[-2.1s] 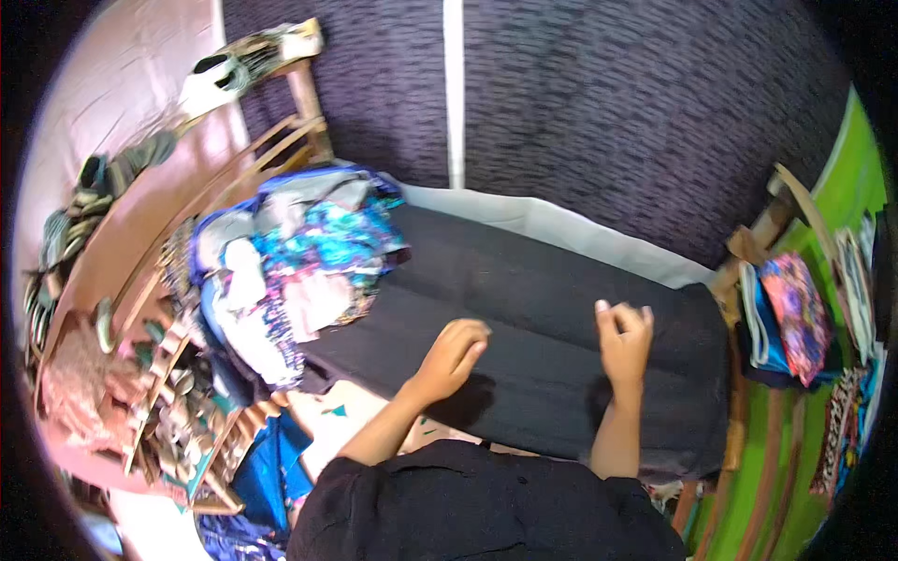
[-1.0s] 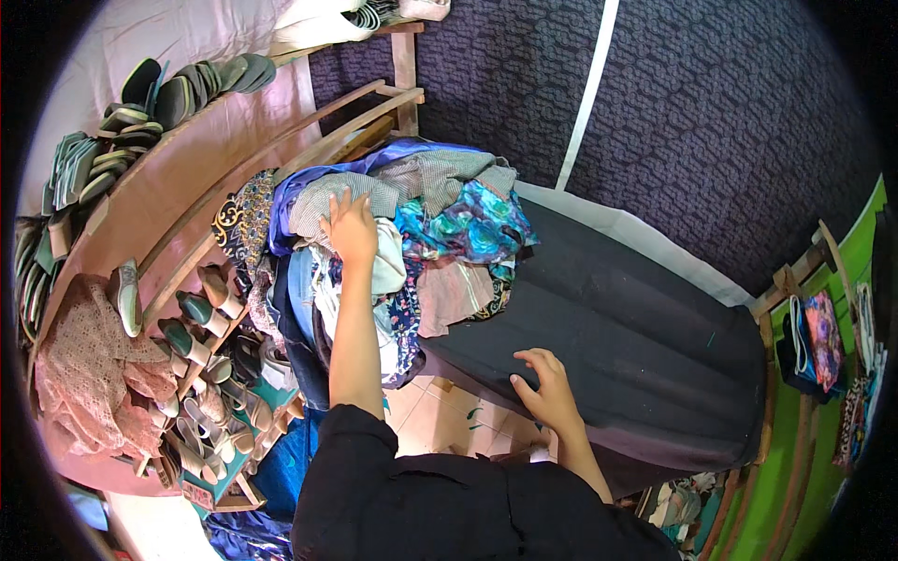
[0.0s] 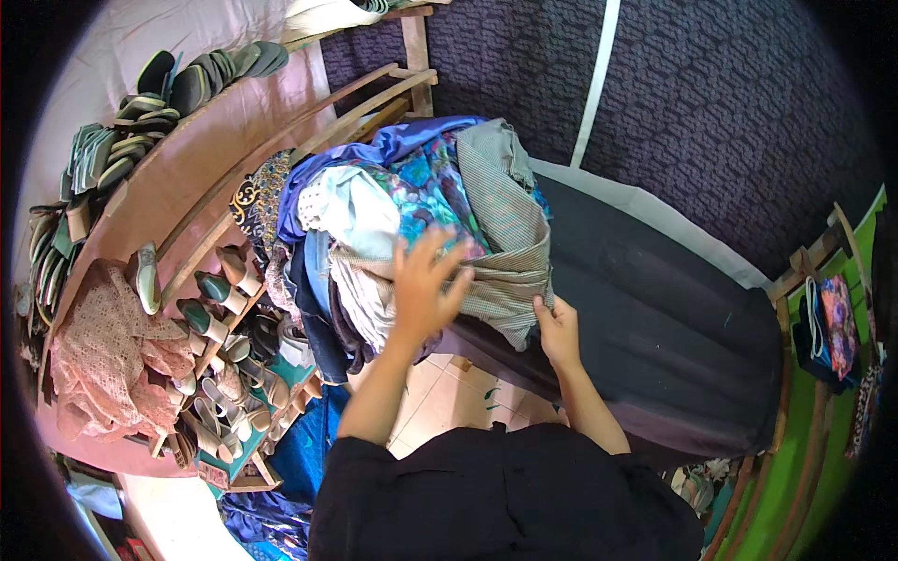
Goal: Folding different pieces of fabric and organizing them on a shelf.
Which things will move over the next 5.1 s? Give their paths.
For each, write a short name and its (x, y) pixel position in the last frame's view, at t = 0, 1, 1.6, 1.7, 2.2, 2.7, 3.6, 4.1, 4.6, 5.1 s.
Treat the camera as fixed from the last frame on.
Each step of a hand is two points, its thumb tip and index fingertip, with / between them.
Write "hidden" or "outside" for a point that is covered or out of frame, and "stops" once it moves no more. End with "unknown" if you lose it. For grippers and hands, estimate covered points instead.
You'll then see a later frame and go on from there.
gray striped fabric: (508, 252) (684, 347) (649, 512) (629, 519) (585, 526) (576, 487) (601, 451) (597, 446) (635, 452) (709, 411)
left hand: (470, 271)/(467, 245) (569, 384)/(575, 360) (613, 525)/(625, 515) (613, 539)/(628, 526) (587, 523)/(612, 517) (536, 480)/(555, 474) (483, 370)/(490, 367) (489, 373)/(498, 370) (487, 343)/(479, 345) (675, 346)/(682, 305)
right hand: (537, 298)/(526, 295) (702, 395)/(692, 377) outside/(692, 559) outside (608, 547)/(625, 528) (663, 528)/(671, 514) (701, 516)/(715, 512) (727, 488)/(730, 493) (796, 489)/(792, 495) (797, 342)/(802, 321)

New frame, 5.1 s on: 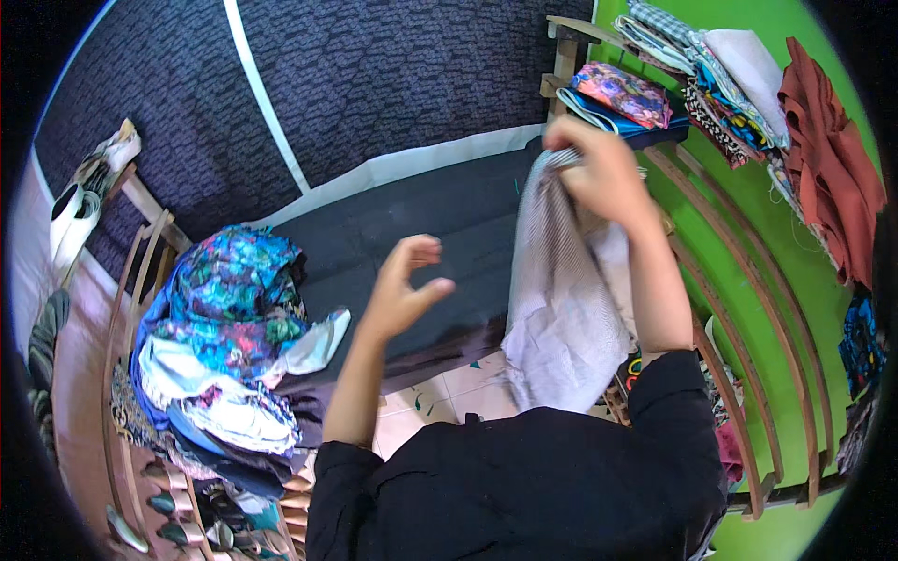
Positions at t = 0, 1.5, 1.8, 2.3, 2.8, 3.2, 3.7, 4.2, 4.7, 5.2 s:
gray striped fabric: (561, 288) (515, 382) (548, 361) (527, 327) (459, 230) (454, 216) (445, 222) (442, 268) (446, 280) (402, 270)
left hand: (451, 284)/(432, 245) (448, 378)/(443, 365) (409, 395)/(406, 383) (390, 357)/(392, 338) (333, 249)/(344, 236) (330, 158)/(323, 163) (315, 154)/(311, 175) (468, 245)/(457, 243) (377, 324)/(368, 325) (224, 279)/(238, 274)
right hand: (573, 166)/(558, 146) (601, 304)/(591, 284) (713, 226)/(703, 218) (717, 149)/(701, 140) (709, 84)/(697, 74) (632, 89)/(633, 87) (547, 107)/(553, 108) (473, 256)/(464, 243) (526, 199)/(518, 191) (511, 122)/(512, 107)

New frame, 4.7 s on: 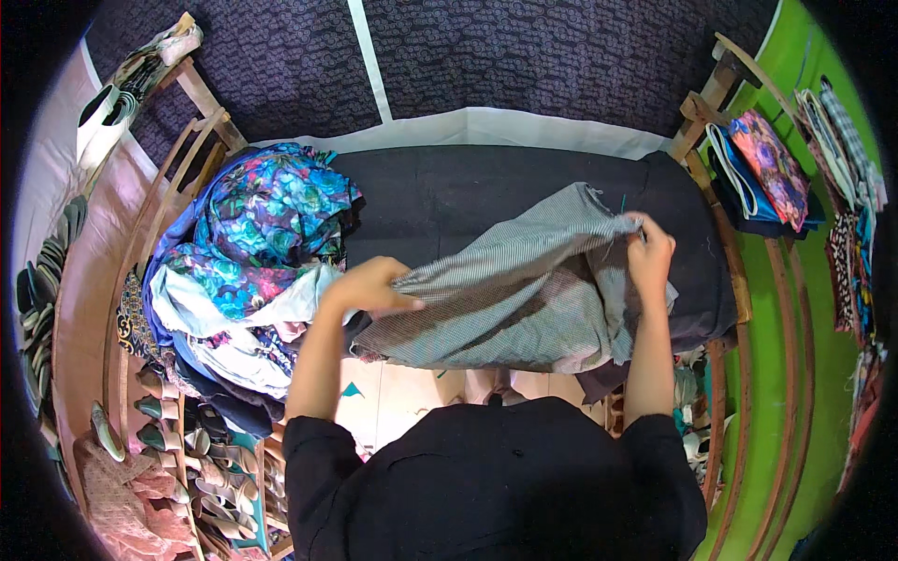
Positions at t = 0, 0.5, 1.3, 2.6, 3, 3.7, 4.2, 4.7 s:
gray striped fabric: (512, 288) (468, 258) (479, 294) (461, 310) (438, 315) (468, 347) (538, 499) (573, 519)
left hand: (419, 308)/(409, 301) (264, 201)/(281, 197) (421, 312)/(431, 299) (374, 398)/(382, 383) (329, 393)/(330, 372) (275, 402)/(278, 383) (339, 428)/(341, 407) (452, 442)/(465, 428)
right hand: (631, 231)/(626, 217) (649, 136)/(655, 119) (450, 309)/(440, 298) (463, 212)/(471, 195) (492, 168)/(489, 159) (657, 312)/(654, 303) (711, 499)/(728, 470) (693, 523)/(700, 505)

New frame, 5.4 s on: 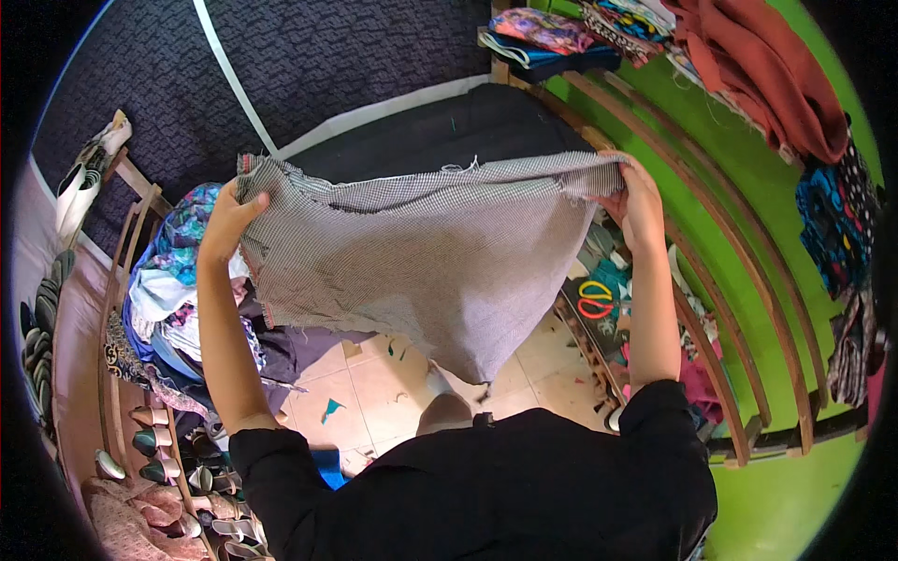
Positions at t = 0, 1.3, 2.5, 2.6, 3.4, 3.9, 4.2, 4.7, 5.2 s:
gray striped fabric: (428, 245) (368, 156) (388, 192) (389, 194) (393, 190) (394, 184) (402, 183) (391, 196) (409, 204)
left hand: (262, 189)/(267, 182) (262, 102)/(256, 96) (321, 207)/(311, 214) (331, 207)/(318, 216) (348, 215)/(354, 220) (357, 209)/(364, 214) (385, 199)/(394, 202) (337, 238)/(349, 237) (371, 247)/(374, 244)
right hand: (622, 165)/(600, 150) (438, 47)/(437, 54) (460, 151)/(465, 154) (460, 152)/(463, 155) (470, 171)/(471, 178) (488, 154)/(481, 155) (504, 155)/(497, 156) (487, 187)/(480, 192) (510, 205)/(500, 205)

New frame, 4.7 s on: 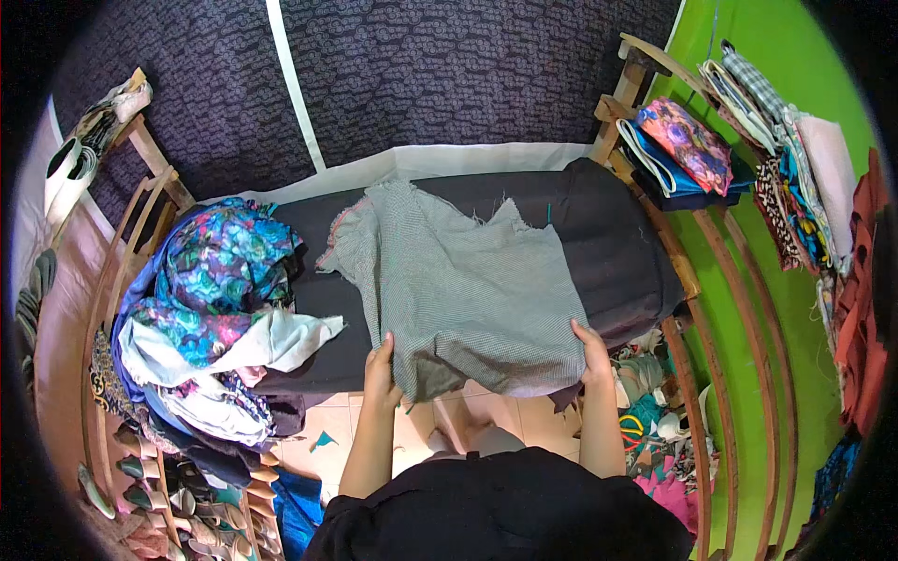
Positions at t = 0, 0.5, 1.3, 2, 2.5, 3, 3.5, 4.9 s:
gray striped fabric: (463, 295) (487, 318) (536, 463) (494, 108) (450, 292) (478, 323) (469, 324) (459, 292)
left hand: (391, 335)/(404, 330) (432, 363)/(434, 352) (414, 485)/(394, 461) outside (385, 352)/(380, 343) (408, 397)/(359, 387) (367, 402)/(372, 386) (351, 245)/(345, 240)
right hand: (576, 320)/(563, 317) (597, 357)/(584, 350) (684, 376)/(676, 363) (681, 59)/(669, 54) (591, 336)/(590, 322) (575, 378)/(591, 346) (583, 376)/(570, 360) (570, 218)/(579, 210)

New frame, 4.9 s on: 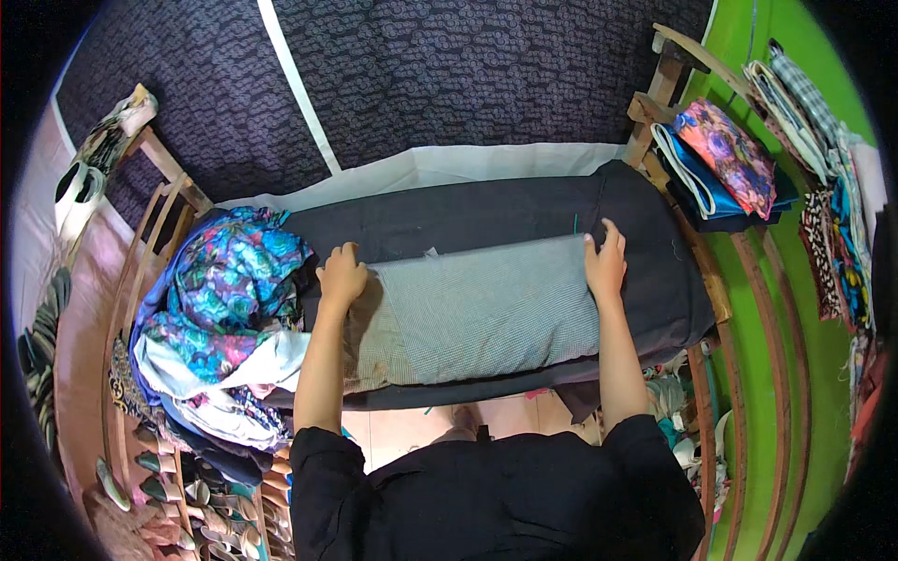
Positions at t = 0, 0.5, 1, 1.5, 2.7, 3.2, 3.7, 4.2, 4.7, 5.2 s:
gray striped fabric: (474, 311) (487, 316) (497, 313) (499, 295) (491, 301) (488, 323) (522, 319) (641, 244) (713, 114) (710, 150)
left hand: (363, 262)/(357, 255) (475, 278)/(459, 260) (474, 270)/(466, 265) (456, 221)/(466, 212) (441, 336)/(439, 310) (455, 320)/(429, 300) (483, 299)/(481, 279) (614, 205)/(614, 173) (686, 67)/(683, 59) (696, 110)/(674, 103)
right hand: (595, 237)/(605, 227) (564, 356)/(561, 368) (521, 367)/(506, 371) (598, 259)/(579, 250) (555, 329)/(556, 311) (538, 329)/(563, 310) (558, 336)/(573, 320) (688, 301)/(736, 283) (750, 182)/(752, 159) (749, 165)/(749, 168)

